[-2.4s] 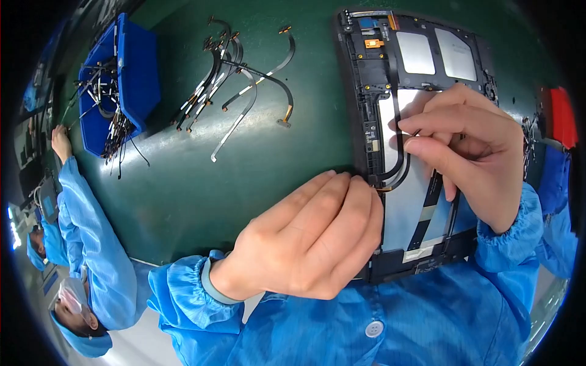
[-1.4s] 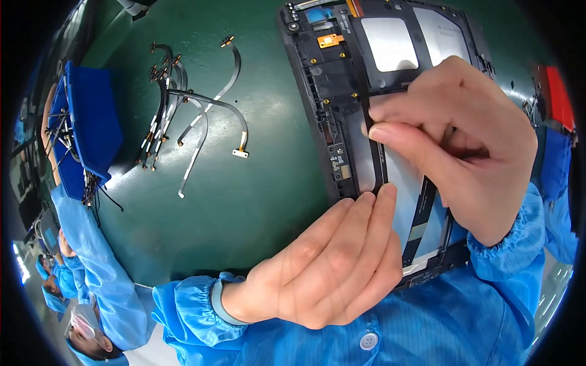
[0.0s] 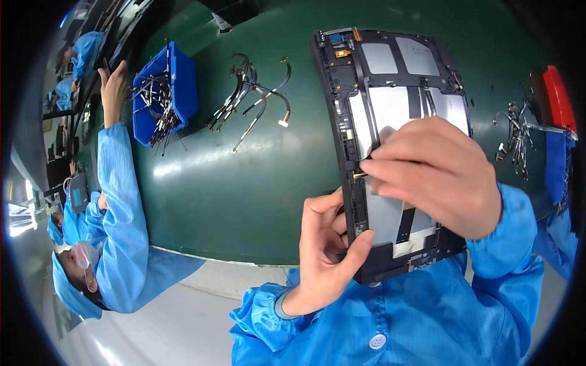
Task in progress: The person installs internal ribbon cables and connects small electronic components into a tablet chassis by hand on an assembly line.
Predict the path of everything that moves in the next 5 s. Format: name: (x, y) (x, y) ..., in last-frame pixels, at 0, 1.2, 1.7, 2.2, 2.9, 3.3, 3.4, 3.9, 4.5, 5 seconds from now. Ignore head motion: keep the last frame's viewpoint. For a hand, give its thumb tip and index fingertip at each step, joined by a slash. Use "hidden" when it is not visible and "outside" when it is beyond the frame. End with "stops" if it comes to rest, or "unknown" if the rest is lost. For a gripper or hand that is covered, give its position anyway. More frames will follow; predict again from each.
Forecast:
black tablet chassis with silver panels: (394, 156) (387, 138) outside outside stops
thin black ribbon cable: (374, 137) (337, 109) hidden hidden hidden hidden hidden hidden hidden hidden
thin black ribbon cable: hidden hidden hidden hidden (492, 124) (494, 122) (495, 134) (457, 153) (432, 175) (433, 147)
thin black ribbon cable: hidden hidden hidden hidden hidden hidden hidden hidden (468, 172) (477, 148)
thin black ribbon cable: hidden hidden hidden hidden hidden hidden hidden hidden (455, 164) (468, 145)
tangled bunch of ribbon cables: (517, 135) (517, 135) (510, 130) (506, 132) (506, 133) (520, 137) (526, 135) (521, 139) (527, 129) (527, 129)
left hand: (370, 237)/(349, 190) (340, 219)/(310, 172) outside (383, 1)/outside (457, 141)/(469, 133) (459, 133)/(470, 127) (466, 129)/(477, 122) (443, 150)/(458, 142) (405, 169)/(416, 160) (463, 183)/(474, 169)
right hand: (404, 192)/(391, 166) (378, 194)/(359, 177) (512, 135)/(514, 122) (499, 132)/(503, 125) (490, 174)/(492, 161) (553, 137)/(552, 133) (562, 136)/(561, 133) (543, 126)/(544, 125) (479, 139)/(478, 134) (490, 97)/(487, 83)

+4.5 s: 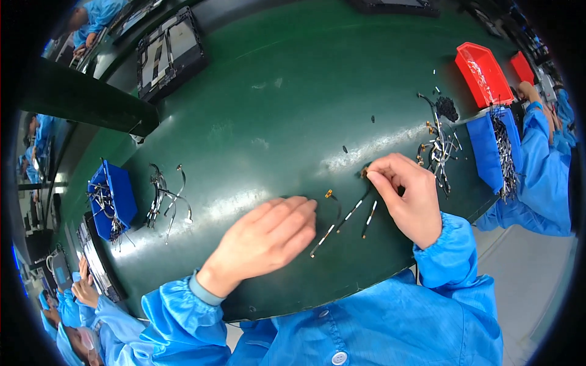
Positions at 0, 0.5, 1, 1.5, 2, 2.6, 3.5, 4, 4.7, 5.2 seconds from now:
thin black ribbon cable: (330, 229) (330, 200) hidden hidden hidden (332, 199) (332, 199) (335, 200) (339, 201) (329, 198)
thin black ribbon cable: (372, 210) (375, 185) (372, 181) (374, 190) (366, 177) (365, 179) (364, 179) (365, 177) (367, 206) (367, 206)
thin black ribbon cable: (354, 209) (365, 187) (367, 185) (366, 191) hidden hidden hidden (352, 206) (347, 205) (347, 205)
small black oval pad: (373, 119) (372, 115) (382, 129) (377, 130) (376, 141) (377, 143) (374, 156) (360, 164) hidden hidden
small black oval pad: (345, 149) (345, 149) (345, 149) (345, 149) (345, 149) (345, 149) (345, 149) (345, 149) (345, 150) (334, 195)
left hand: (301, 231)/(309, 221) (367, 224)/(376, 207) (361, 220)/(376, 198) (352, 222)/(365, 194) (351, 203)/(365, 181) (368, 216)/(368, 194) (368, 214)/(366, 196) (363, 209)/(366, 200) (357, 248)/(346, 223) (353, 243)/(342, 221)
right hand: (377, 174)/(376, 169) (386, 122)/(379, 109) (391, 131)/(387, 123) (406, 130)/(403, 122) (387, 147)/(384, 138) (384, 146)/(385, 138) (387, 164)/(380, 145) (379, 180)/(371, 159) (355, 155)/(355, 146) (359, 199)/(341, 184)

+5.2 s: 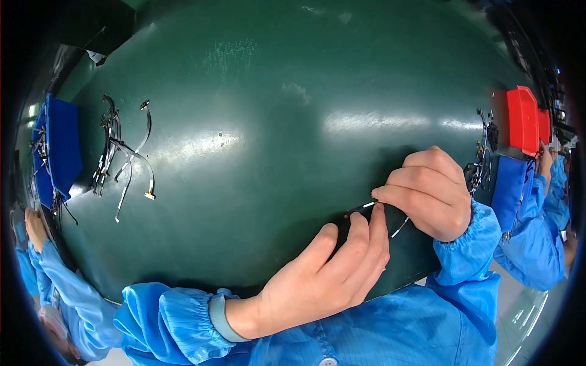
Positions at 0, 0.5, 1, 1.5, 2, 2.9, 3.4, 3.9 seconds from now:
thin black ribbon cable: (377, 205) (378, 201) (375, 210) (356, 206) (294, 201) (160, 185) stops
thin black ribbon cable: (403, 224) (403, 224) (403, 224) (403, 224) (403, 224) (409, 148) (504, 226) (494, 275)
thin black ribbon cable: (366, 206) (366, 206) (366, 206) (366, 206) (384, 202) (436, 161) stops
small black oval pad: (374, 196) (375, 194) (373, 203) (350, 196) hidden hidden hidden hidden
left hand: (374, 256)/(367, 226) (372, 253)/(366, 226) (371, 251)/(363, 230) (352, 264)/(351, 229) (216, 215)/(196, 172) (381, 243)/(403, 216) (447, 231)/(453, 186) (454, 279)/(476, 241)
right hand: (395, 205)/(385, 185) (408, 201)/(388, 185) (400, 213)/(388, 199) (421, 174)/(423, 143) (403, 165)/(410, 144) (439, 126)/(438, 115) (507, 173)/(513, 167) (483, 267)/(504, 251)

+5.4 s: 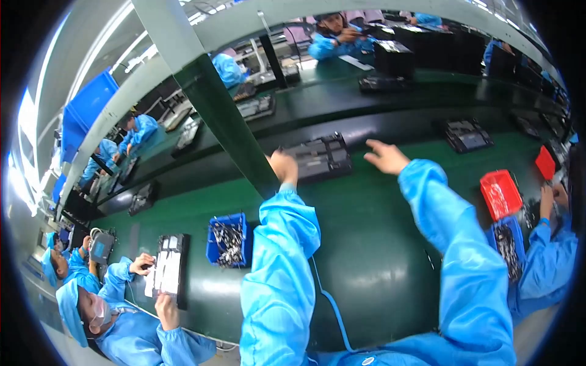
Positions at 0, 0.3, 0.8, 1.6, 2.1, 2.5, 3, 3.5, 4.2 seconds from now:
black tablet chassis with silver panels: (314, 157) (325, 149) (372, 261) (362, 277) stops
thin black ribbon cable: hidden hidden (360, 298) (348, 287) (352, 282) (353, 282) (353, 280) stops
left hand: (286, 153)/(286, 153) (276, 158)/(276, 164) (354, 278)/(352, 294) (333, 313)/(327, 301) (320, 307)/(332, 291) (322, 306)/(333, 293) (330, 300)/(335, 291) (344, 301)/(350, 292) (342, 298)/(349, 292)
right hand: (367, 157)/(371, 142) (339, 148)/(342, 132) (393, 208)/(371, 188) (349, 279)/(345, 271) (350, 276)/(346, 262) (350, 276)/(346, 261) (356, 271)/(349, 265) (357, 272)/(350, 267) (355, 263)/(351, 260)

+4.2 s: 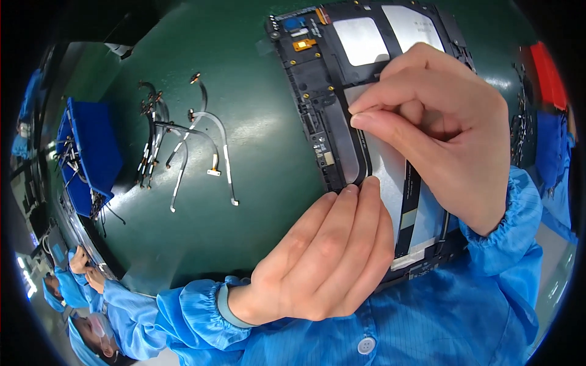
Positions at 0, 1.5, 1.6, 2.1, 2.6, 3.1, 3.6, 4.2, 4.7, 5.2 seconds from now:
black tablet chassis with silver panels: (380, 142) (471, 129) hidden hidden hidden hidden hidden hidden hidden hidden
black tablet chassis with silver panels: hidden hidden hidden outside outside (459, 101) (370, 85) (363, 87) stops
thin black ribbon cable: (365, 151) (313, 47) hidden hidden hidden hidden hidden hidden hidden hidden
thin black ribbon cable: (505, 134) (505, 134) (505, 134) (505, 134) (505, 134) (502, 137) (454, 205) (458, 200) (469, 198) (470, 197)
left hand: (355, 220)/(369, 203) (344, 231)/(293, 169) outside unknown
right hand: (374, 115)/(366, 107) (500, 186)/(518, 95) unknown

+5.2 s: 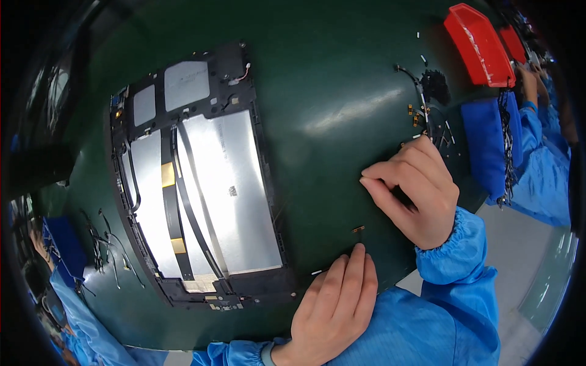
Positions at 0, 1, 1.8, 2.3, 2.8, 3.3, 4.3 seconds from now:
thin black ribbon cable: (350, 254) (338, 268) (373, 297) (393, 308) (376, 334) (351, 365) (170, 260)
left hand: (353, 281)/(363, 259) (353, 281)/(361, 262) (345, 329)/(360, 298) (362, 329)/(377, 305) (350, 343)/(353, 342) outside/(347, 337) (177, 296)/(185, 289)
right hand: (368, 183)/(372, 171) (371, 233)/(362, 218) (384, 327)/(392, 332) (419, 307)/(418, 317) (361, 346)/(351, 354) (381, 343)/(373, 350) (486, 37)/(475, 10)

